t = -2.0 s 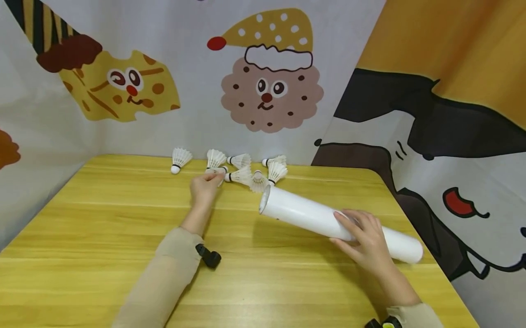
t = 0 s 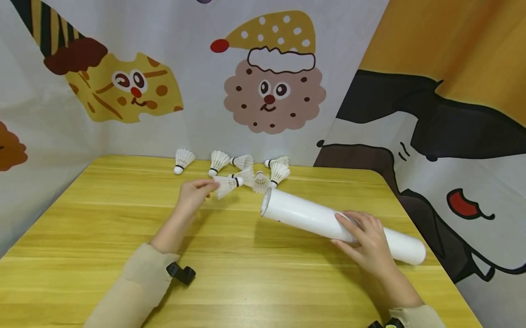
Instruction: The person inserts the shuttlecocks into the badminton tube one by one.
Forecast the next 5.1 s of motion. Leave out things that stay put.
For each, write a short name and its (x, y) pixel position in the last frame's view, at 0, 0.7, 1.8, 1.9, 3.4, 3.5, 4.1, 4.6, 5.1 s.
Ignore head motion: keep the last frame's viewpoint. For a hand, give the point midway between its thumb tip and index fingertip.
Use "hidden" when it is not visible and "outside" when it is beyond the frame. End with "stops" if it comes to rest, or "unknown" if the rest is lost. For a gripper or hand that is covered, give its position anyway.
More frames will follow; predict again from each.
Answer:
white feather shuttlecock: (228, 185) (249, 195) (259, 207) (259, 209) hidden hidden hidden hidden hidden
left hand: (218, 183) (237, 192) (259, 212) (260, 213) (263, 216) (264, 215) (254, 194) (257, 177) (262, 176)

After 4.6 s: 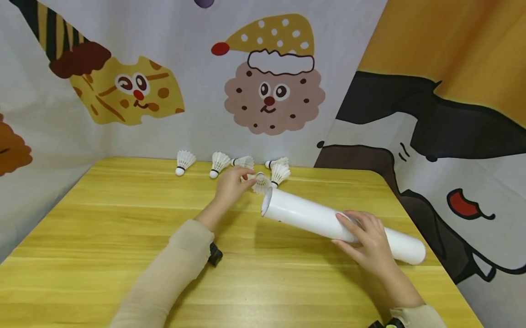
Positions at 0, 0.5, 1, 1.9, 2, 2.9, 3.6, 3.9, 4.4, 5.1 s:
white feather shuttlecock: (261, 183) (261, 183) (261, 183) (251, 182) (250, 182) (246, 186) (256, 203) (257, 205) (259, 209) (259, 211)
left hand: (257, 177) (262, 176) (259, 177) (244, 175) (244, 176) (238, 178) (253, 192) (258, 196) (261, 199) (266, 206)

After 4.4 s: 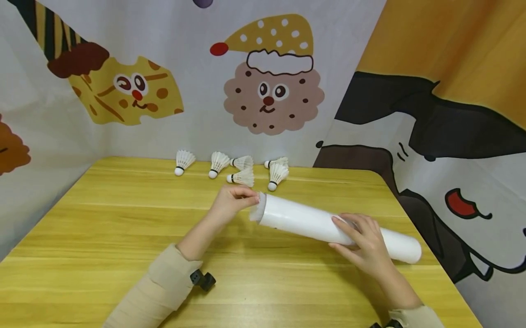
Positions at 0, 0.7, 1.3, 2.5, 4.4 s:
left hand: (260, 199) (266, 206) (265, 202) (253, 187) (244, 182)

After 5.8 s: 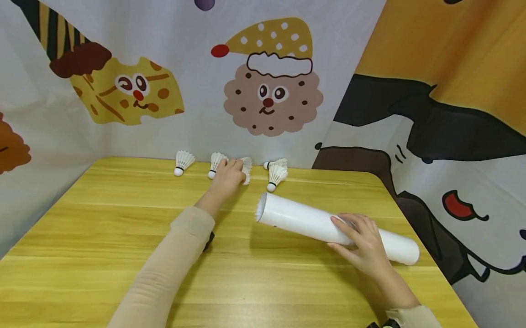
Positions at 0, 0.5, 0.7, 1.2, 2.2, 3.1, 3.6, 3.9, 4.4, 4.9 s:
white feather shuttlecock: (245, 178) (245, 177) (246, 176) (249, 171) (245, 171) (254, 180) (264, 188) (266, 190) (266, 194) (266, 197)
left hand: (242, 182) (242, 182) (241, 182) (248, 179) (246, 181) (245, 185) (259, 196) (261, 199) (265, 205) (267, 210)

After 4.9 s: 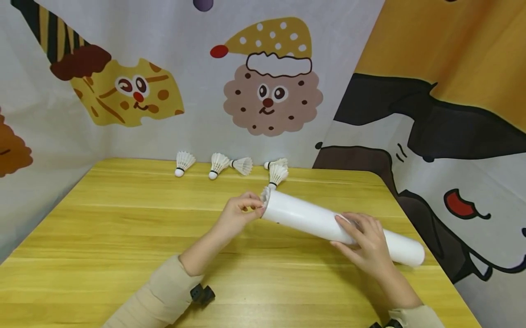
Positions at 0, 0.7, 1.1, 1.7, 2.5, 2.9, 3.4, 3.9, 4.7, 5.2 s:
white feather shuttlecock: (242, 165) (242, 165) (242, 165) (242, 165) (242, 165) (243, 165) (242, 165) (245, 171) (241, 175) (239, 185)
left hand: (267, 211) (266, 216) (264, 209) (250, 180) (241, 169) (242, 170) (239, 170) (236, 173) (231, 176) (227, 183)

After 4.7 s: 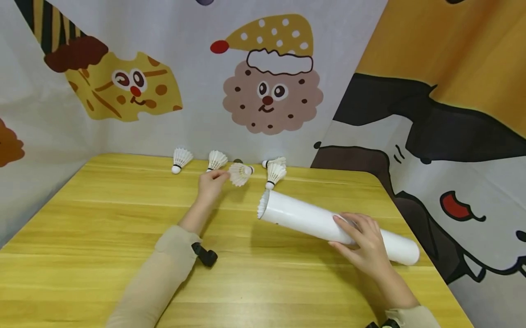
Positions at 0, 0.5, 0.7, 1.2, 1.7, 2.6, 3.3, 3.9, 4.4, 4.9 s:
white badminton tube: (338, 228) (339, 228) (338, 229) (338, 229) (337, 230) (332, 233) stops
white feather shuttlecock: (241, 173) (238, 183) (241, 188) (241, 198) (241, 207) (249, 218) stops
left hand: (229, 174) (226, 181) (228, 185) (228, 194) (229, 201) (246, 213) (247, 215) (246, 218) (250, 222) (255, 221)

